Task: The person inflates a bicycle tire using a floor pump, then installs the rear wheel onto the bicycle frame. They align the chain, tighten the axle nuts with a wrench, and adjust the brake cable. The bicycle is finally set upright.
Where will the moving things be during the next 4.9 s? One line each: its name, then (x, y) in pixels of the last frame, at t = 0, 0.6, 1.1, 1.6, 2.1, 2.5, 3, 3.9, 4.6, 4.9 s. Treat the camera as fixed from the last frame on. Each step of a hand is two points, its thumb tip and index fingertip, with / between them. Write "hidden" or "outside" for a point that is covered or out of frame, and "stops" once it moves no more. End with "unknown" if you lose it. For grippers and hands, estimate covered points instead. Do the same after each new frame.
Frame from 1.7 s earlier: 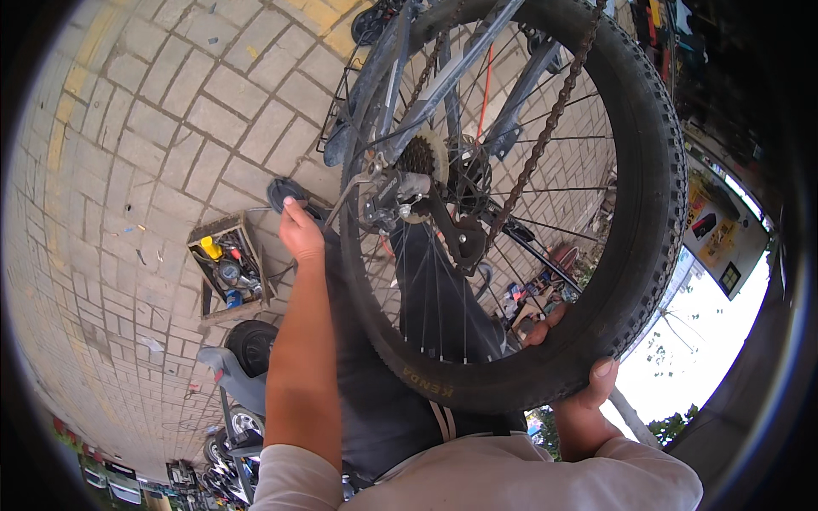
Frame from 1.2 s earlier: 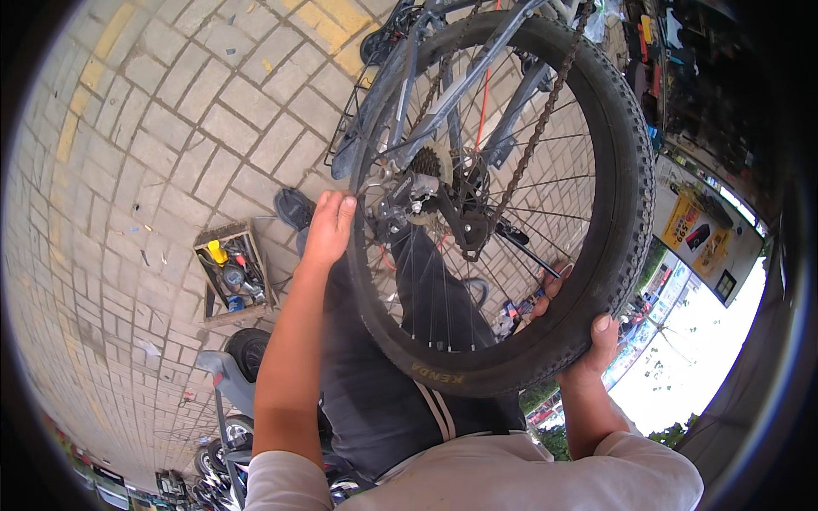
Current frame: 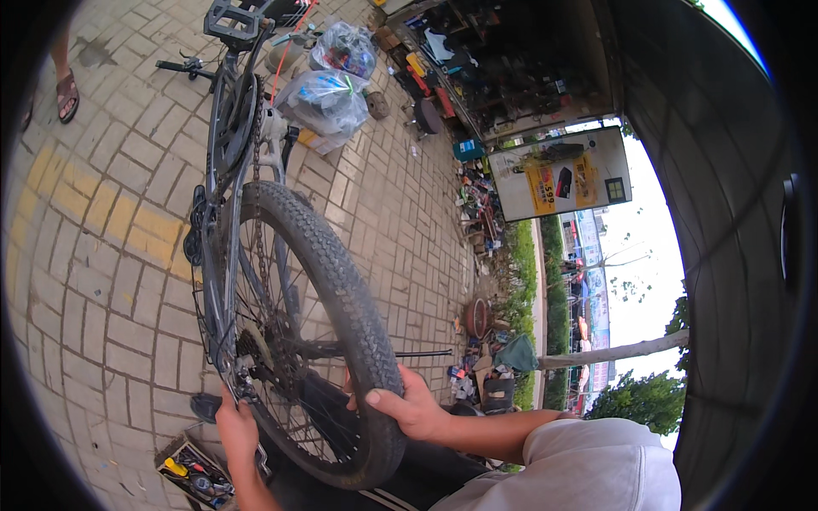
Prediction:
silver offset wrench: (243, 422) (251, 417) (256, 418) (244, 408) (236, 398) (231, 394) (224, 394) (253, 417) stops
left hand: (242, 408)/(227, 387) (251, 407)/(228, 387) (262, 426)/(254, 433) (242, 413)/(235, 417) (233, 401)/(227, 404) (228, 393)/(222, 396) (226, 393)/(226, 395) (260, 421)/(254, 428) stops
right hand: (367, 394)/(358, 376) (384, 395)/(367, 369) (377, 381)/(360, 362) (371, 364)/(354, 348) (374, 357)/(357, 344) (377, 353)/(357, 344) (372, 362)/(355, 354) (369, 365)/(354, 351) (360, 359)/(346, 354) (366, 355)/(349, 349)

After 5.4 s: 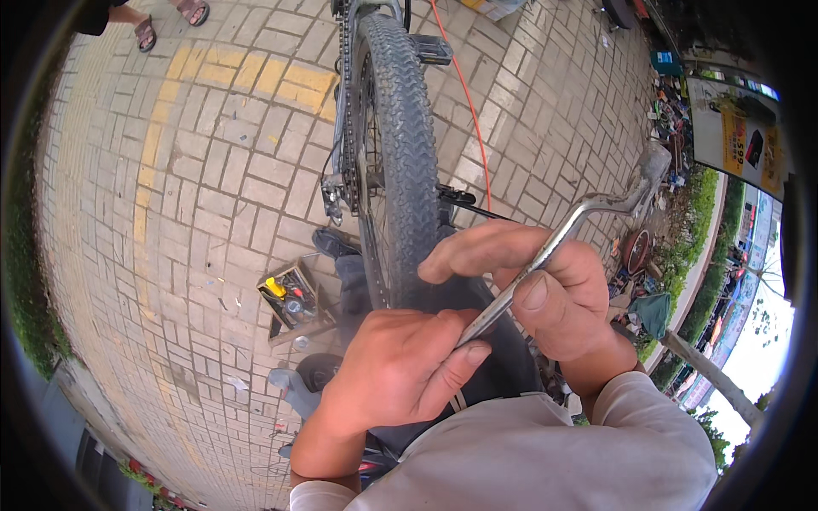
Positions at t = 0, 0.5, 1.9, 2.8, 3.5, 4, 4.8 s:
silver offset wrench: (518, 284) (482, 209) (400, 222) (398, 196) (403, 203) (401, 201) (404, 188)
left hand: (482, 355)/(471, 320) (401, 164)/(333, 124) (500, 251)/(502, 225) (516, 272)/(500, 229) (530, 264)/(497, 228) (529, 262)/(499, 228) (523, 265)/(502, 230)
right hand: (562, 270)/(493, 216) (483, 206)/(471, 208) (394, 214)/(389, 214) (401, 196)/(395, 191) (395, 207)/(392, 203) (398, 201)/(398, 198) (405, 189)/(402, 181)

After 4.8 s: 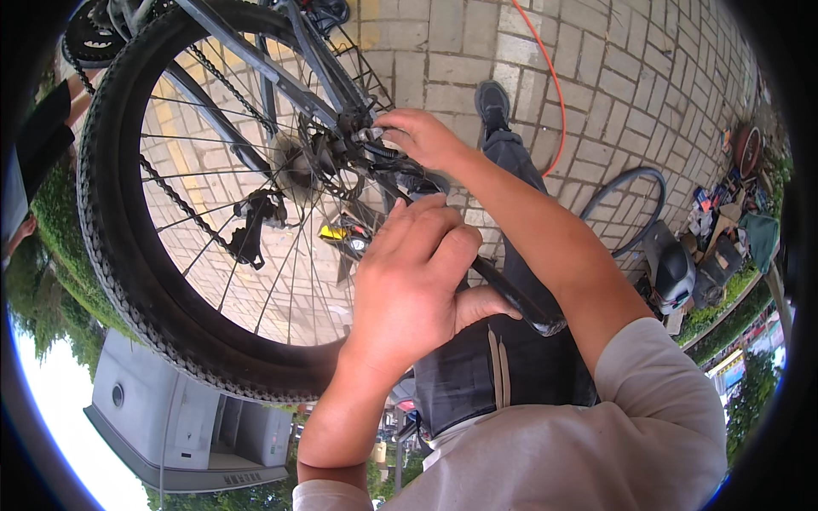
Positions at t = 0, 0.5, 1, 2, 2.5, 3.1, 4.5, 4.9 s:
silver offset wrench: (381, 133) (377, 139) (388, 135) (381, 133) (382, 156) (391, 145) (340, 44) (363, 52)
left hand: (508, 309)/(471, 242) (507, 310)/(471, 240) (509, 309)/(472, 240) (509, 306)/(476, 238) (518, 311)/(468, 235) (517, 308)/(471, 234) (275, 371)/(255, 357) (288, 399)/(266, 394)
right hand: (383, 134)/(377, 124) (379, 149)/(371, 142) (397, 139)/(392, 128) (379, 146)/(374, 134) (378, 163)/(369, 162) (395, 147)/(392, 154) (374, 87)/(368, 87) (388, 90)/(376, 70)

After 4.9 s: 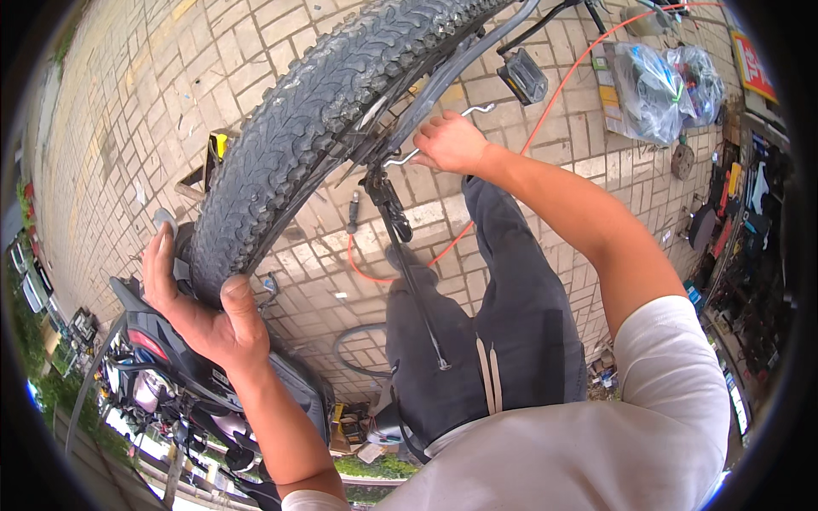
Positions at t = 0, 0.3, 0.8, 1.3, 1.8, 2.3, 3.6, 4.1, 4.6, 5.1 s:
silver offset wrench: (441, 133) (436, 137) (441, 138) (447, 140) (452, 134) (448, 122) (451, 106) (448, 128) (452, 146) (454, 138)
left hand: (227, 289)/(163, 251) (387, 275)/(393, 272) (402, 168)/(400, 167) (400, 166)/(404, 157) (396, 166)/(393, 159) (405, 150)/(403, 151) (404, 134)/(400, 136) (404, 166)/(405, 164) (401, 169)/(396, 162) (401, 169)/(395, 162)
right hand: (417, 161)/(429, 146) (426, 159)/(433, 149) (430, 146)/(418, 136) (467, 133)/(465, 128) (474, 132)/(476, 124) (453, 114)/(451, 103) (468, 97)/(471, 93) (474, 117)/(478, 110) (460, 160)/(457, 139) (476, 141)/(468, 125)

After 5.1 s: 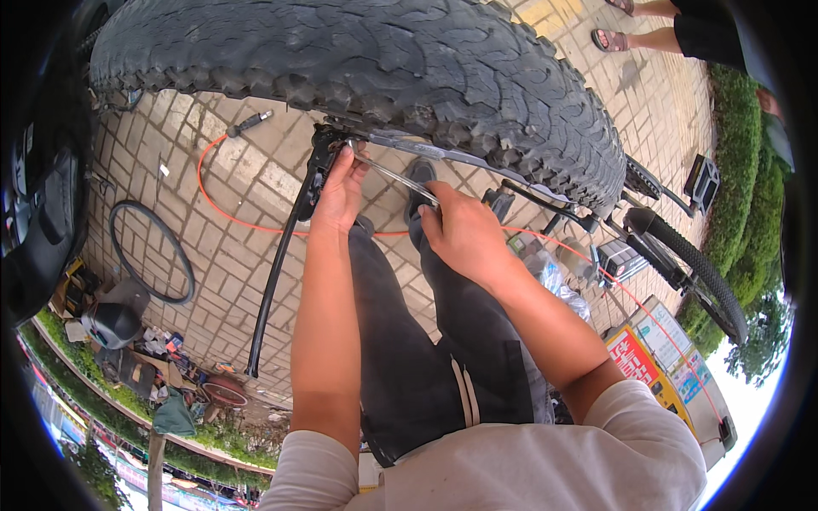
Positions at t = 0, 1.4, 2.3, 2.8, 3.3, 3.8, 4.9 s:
silver offset wrench: (412, 185) (404, 154) (401, 159) (410, 175) (412, 181) (405, 158) (413, 176)
left hand: (347, 153)/(348, 141) (360, 141)/(359, 137) (356, 144)/(356, 138) (357, 152)/(355, 143) (353, 148)/(355, 140) (362, 144)/(359, 139) (356, 144)/(357, 138)
right hand: (427, 209)/(433, 192) (412, 153)/(420, 151) (408, 154)/(422, 154) (432, 195)/(445, 195) (435, 200)/(440, 199) (412, 162)/(423, 159) (429, 193)/(440, 196)

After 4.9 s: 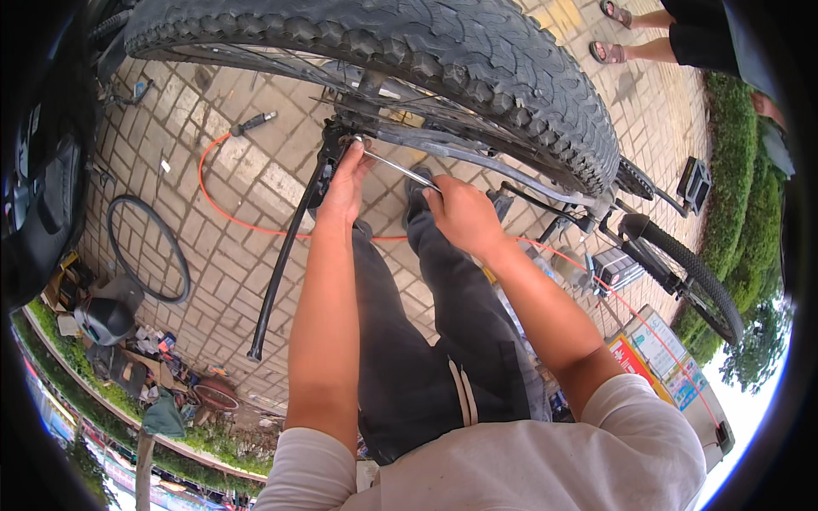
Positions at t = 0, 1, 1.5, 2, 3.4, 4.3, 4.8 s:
silver offset wrench: (414, 176) (404, 173) (413, 177) (407, 167) (410, 177) (399, 163) (412, 175)
right hand: (429, 192)/(440, 196) (416, 186)/(426, 186) (432, 196)/(438, 189) (420, 174)/(431, 169) (422, 190)/(434, 188) (404, 166)/(411, 161) (428, 196)/(438, 191)

